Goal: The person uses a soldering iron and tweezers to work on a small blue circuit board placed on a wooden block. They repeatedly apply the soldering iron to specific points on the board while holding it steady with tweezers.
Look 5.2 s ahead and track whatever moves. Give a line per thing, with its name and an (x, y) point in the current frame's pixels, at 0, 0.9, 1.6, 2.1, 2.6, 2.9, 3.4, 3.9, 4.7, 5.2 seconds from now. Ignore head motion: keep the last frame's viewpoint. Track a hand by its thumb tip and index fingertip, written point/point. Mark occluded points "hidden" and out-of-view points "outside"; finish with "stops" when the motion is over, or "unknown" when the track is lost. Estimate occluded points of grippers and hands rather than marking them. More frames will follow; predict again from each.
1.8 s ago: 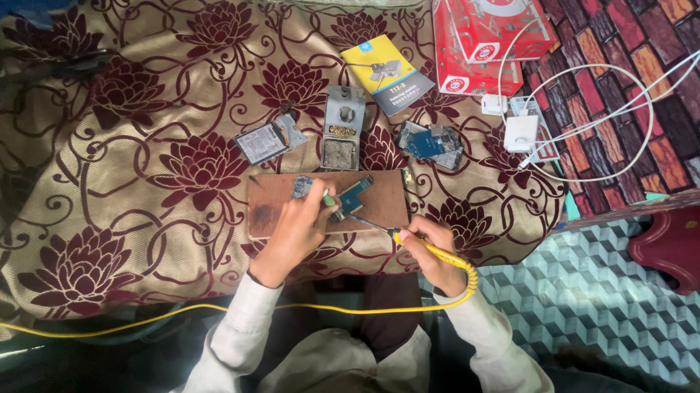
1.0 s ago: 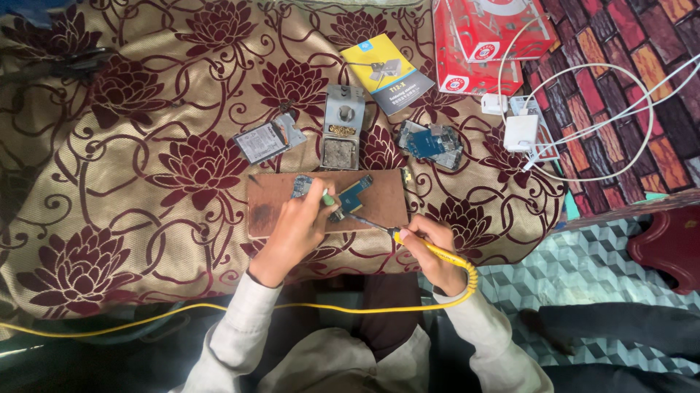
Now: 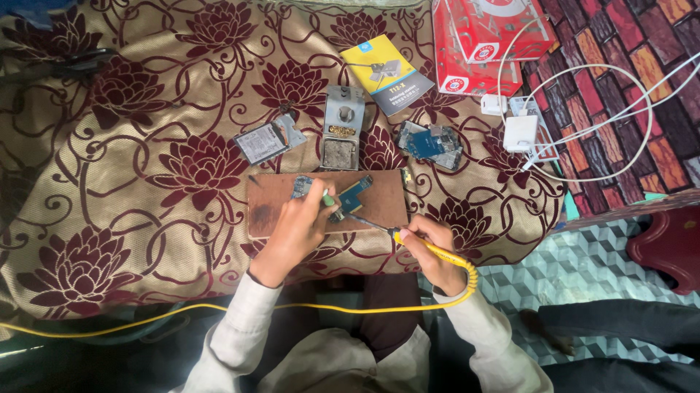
right hand: (404, 233)/(412, 243) (404, 233)/(413, 243) (403, 233)/(413, 243) (404, 233)/(413, 244) (405, 233)/(414, 244) (403, 234)/(411, 243) (397, 246)/(400, 244) (398, 243)/(400, 241) (412, 238)/(413, 245) (419, 227)/(417, 232)

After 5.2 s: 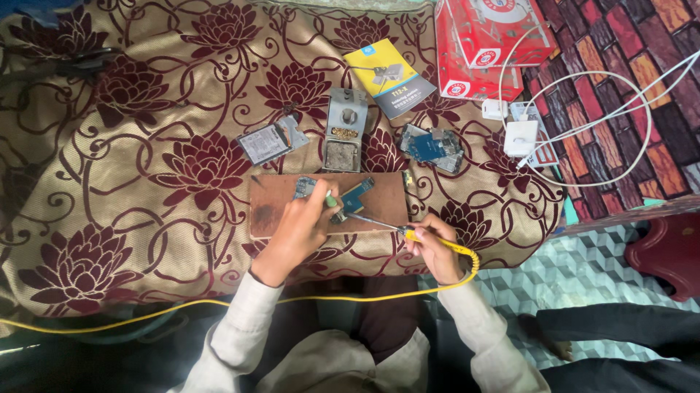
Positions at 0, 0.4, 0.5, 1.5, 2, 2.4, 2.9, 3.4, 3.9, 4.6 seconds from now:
right hand: (419, 231)/(418, 236) (420, 231)/(416, 235) (421, 230)/(418, 234) (418, 233)/(414, 234) (417, 232)/(419, 236) (418, 234)/(418, 239) (418, 233)/(421, 239) (411, 244)/(406, 239) (404, 234)/(409, 236) (404, 233)/(409, 237)

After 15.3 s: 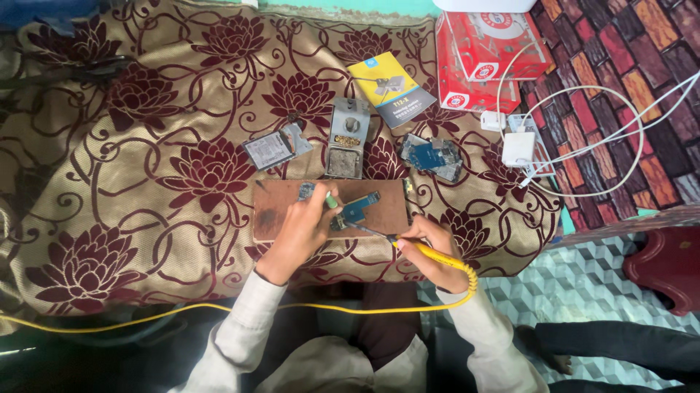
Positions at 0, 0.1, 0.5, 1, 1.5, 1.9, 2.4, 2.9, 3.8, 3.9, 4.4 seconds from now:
right hand: (401, 244)/(408, 243) (401, 246)/(408, 243) (405, 240)/(407, 235) (419, 239)/(424, 246) (421, 237)/(425, 244) (418, 238)/(425, 248) (412, 241)/(419, 251) stops

